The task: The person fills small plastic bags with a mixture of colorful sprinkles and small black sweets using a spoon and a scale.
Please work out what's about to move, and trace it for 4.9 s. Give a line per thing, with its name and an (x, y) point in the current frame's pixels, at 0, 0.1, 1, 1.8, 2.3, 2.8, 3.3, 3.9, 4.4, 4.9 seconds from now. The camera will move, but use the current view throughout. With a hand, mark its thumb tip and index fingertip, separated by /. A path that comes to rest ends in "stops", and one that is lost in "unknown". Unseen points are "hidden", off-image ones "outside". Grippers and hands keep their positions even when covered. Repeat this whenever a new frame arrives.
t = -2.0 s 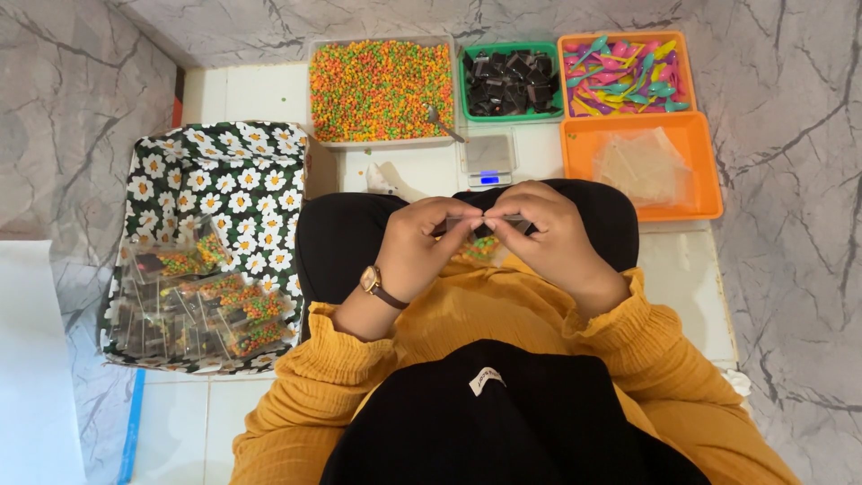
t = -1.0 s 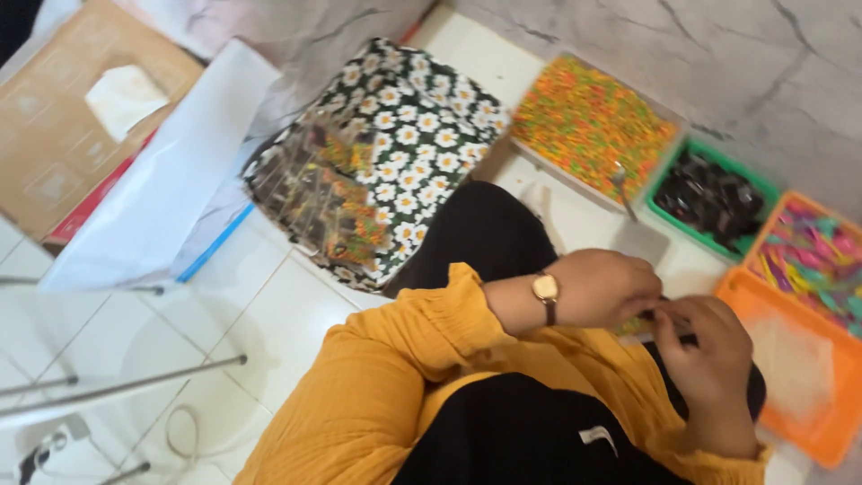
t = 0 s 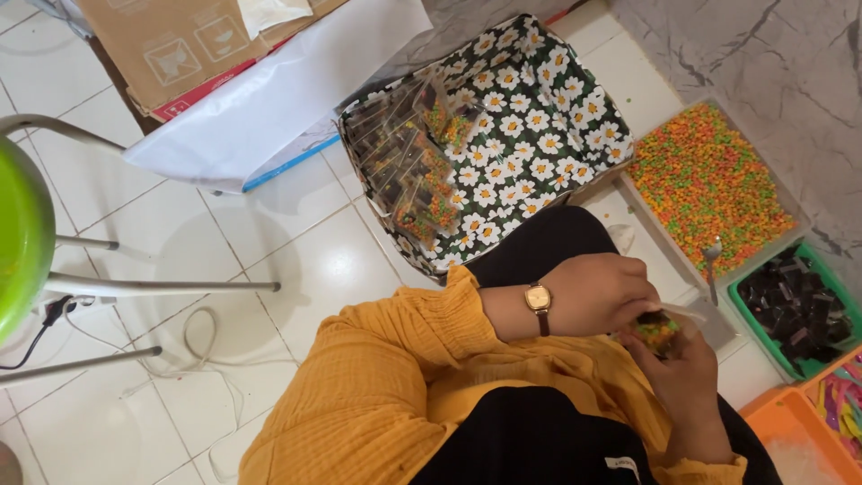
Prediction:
filled clear bag of sprinkles and sweets: (659, 329) (648, 323) (538, 247) (433, 206) (412, 217) stops
small clear plastic bag: hidden hidden hidden hidden hidden hidden hidden outside (788, 458) (720, 426)
left hand: (650, 306)/(650, 307) (641, 309)/(637, 309) (529, 246)/(526, 239) (439, 259)/(457, 235) (427, 260)/(439, 239) (466, 230)/(456, 224) (425, 243)/(424, 241) (555, 212)/(561, 201) (680, 353)/(724, 306) (691, 458)/(783, 411)
right hand: (630, 337)/(651, 312) (635, 336)/(652, 308) (701, 355)/(724, 309) (787, 397)/(806, 377) (818, 441)/(828, 425) outside outside (776, 482)/outside outside (732, 431)/(728, 419)

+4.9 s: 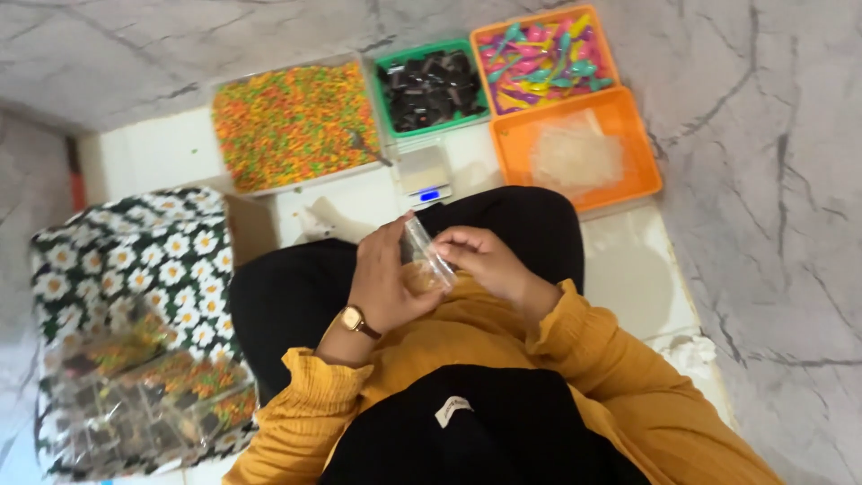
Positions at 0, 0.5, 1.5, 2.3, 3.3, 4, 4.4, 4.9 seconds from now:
small clear plastic bag: (424, 259) (419, 278) (351, 211) (332, 140) (338, 137) (278, 125) (297, 127) (321, 137)
metal spoon: (368, 147) (368, 147) (368, 147) (368, 147) hidden (361, 147) (364, 131) (351, 114)
small pink plastic spoon: hidden hidden hidden hidden hidden (274, 129) (295, 133) (317, 148)
left hand: (444, 293)/(410, 218) (432, 300)/(417, 247) (378, 223)/(343, 184) (355, 155)/(317, 120) (369, 163)/(348, 122) (305, 128)/(253, 98) (320, 138)/(282, 100) (339, 157)/(302, 113)
right hand: (437, 246)/(430, 242) (434, 268)/(424, 256) (490, 169)/(488, 158) (523, 102)/(523, 104) (374, 156)/(348, 139) (374, 169)/(378, 153) (388, 144)/(390, 138) (364, 114)/(363, 110)

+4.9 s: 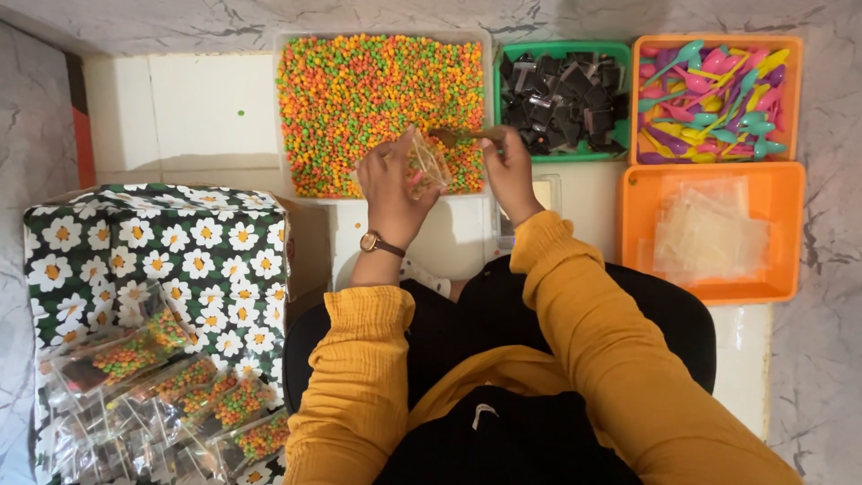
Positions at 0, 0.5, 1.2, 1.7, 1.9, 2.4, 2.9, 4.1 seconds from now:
metal spoon: (466, 135) (476, 160) (507, 148) (469, 151) (497, 141) (475, 173) (487, 148) (484, 168)
left hand: (439, 189)/(410, 129) (443, 190)/(412, 130) (437, 204)/(421, 150) (434, 187)/(402, 136) (428, 184)/(397, 133) (434, 182)/(398, 132) (440, 192)/(417, 136) (437, 182)/(407, 128)
right hand: (483, 138)/(481, 131) (485, 148)/(479, 152) (541, 127)/(533, 136) (499, 151)/(487, 147) (530, 148)/(519, 144) (515, 166)/(506, 167) (532, 133)/(522, 136) (514, 171)/(505, 169)

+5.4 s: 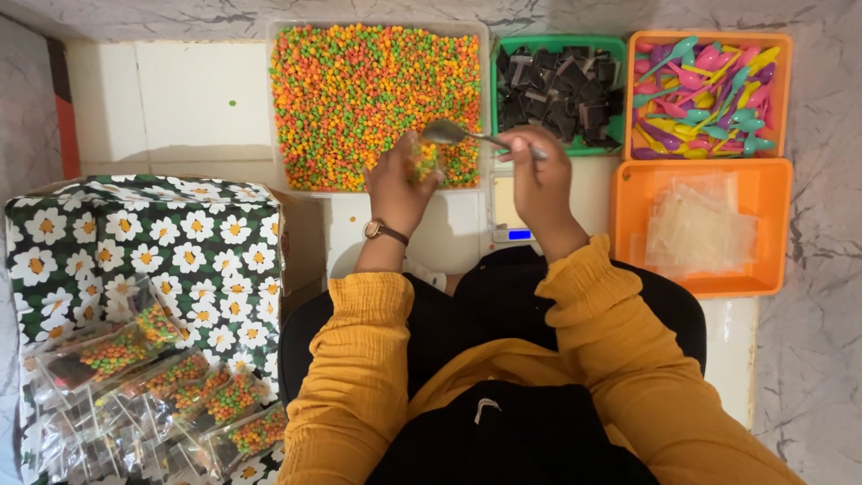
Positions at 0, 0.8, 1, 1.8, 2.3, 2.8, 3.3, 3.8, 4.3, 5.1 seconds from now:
small clear plastic bag: (423, 159) (414, 154) (422, 158) (413, 152) (420, 155) (434, 166) (411, 150) (416, 166) (475, 194) (576, 189)
metal spoon: (474, 136) (474, 170) (486, 159) (486, 135) (482, 177) (489, 164) (483, 167) (485, 186) stops
small pink plastic spoon: hidden (414, 155) (415, 162) (412, 150) (416, 152) (413, 150) (410, 147) (413, 165) (485, 187) (601, 179)
left hand: (439, 177)/(411, 132) (447, 169)/(397, 120) (441, 178)/(408, 128) (439, 159)/(401, 124) (448, 168)/(403, 120) (443, 191)/(417, 143) (440, 159)/(399, 121) (453, 178)/(411, 152) (504, 238)/(475, 155) (408, 235)/(411, 205)
right hand: (521, 137)/(505, 140) (512, 164)/(499, 164) (534, 153)/(521, 156) (531, 153)/(516, 149) (512, 176)/(502, 172) (531, 158)/(522, 160) (524, 169)/(515, 164) (541, 150)/(536, 147) (484, 197)/(487, 189) (615, 182)/(618, 181)

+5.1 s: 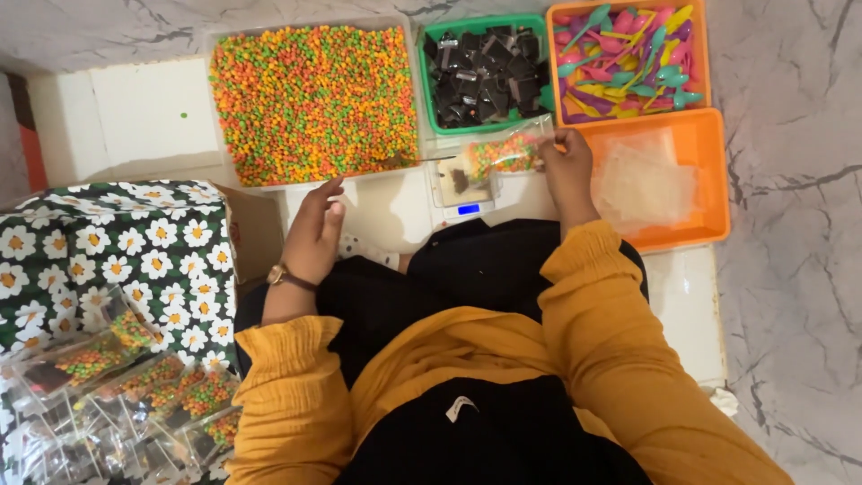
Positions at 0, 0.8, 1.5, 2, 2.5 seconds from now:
small clear plastic bag: (508, 152) (480, 167) (470, 169) stops
small pink plastic spoon: (529, 140) (499, 155) (492, 158) stops
left hand: (338, 205)/(340, 177) (331, 200)/(343, 196) (349, 202)/(356, 201) stops
right hand: (542, 141)/(546, 140) (521, 160)/(523, 153) (516, 165)/(519, 158) (527, 159)/(526, 154) (517, 154)/(522, 157)

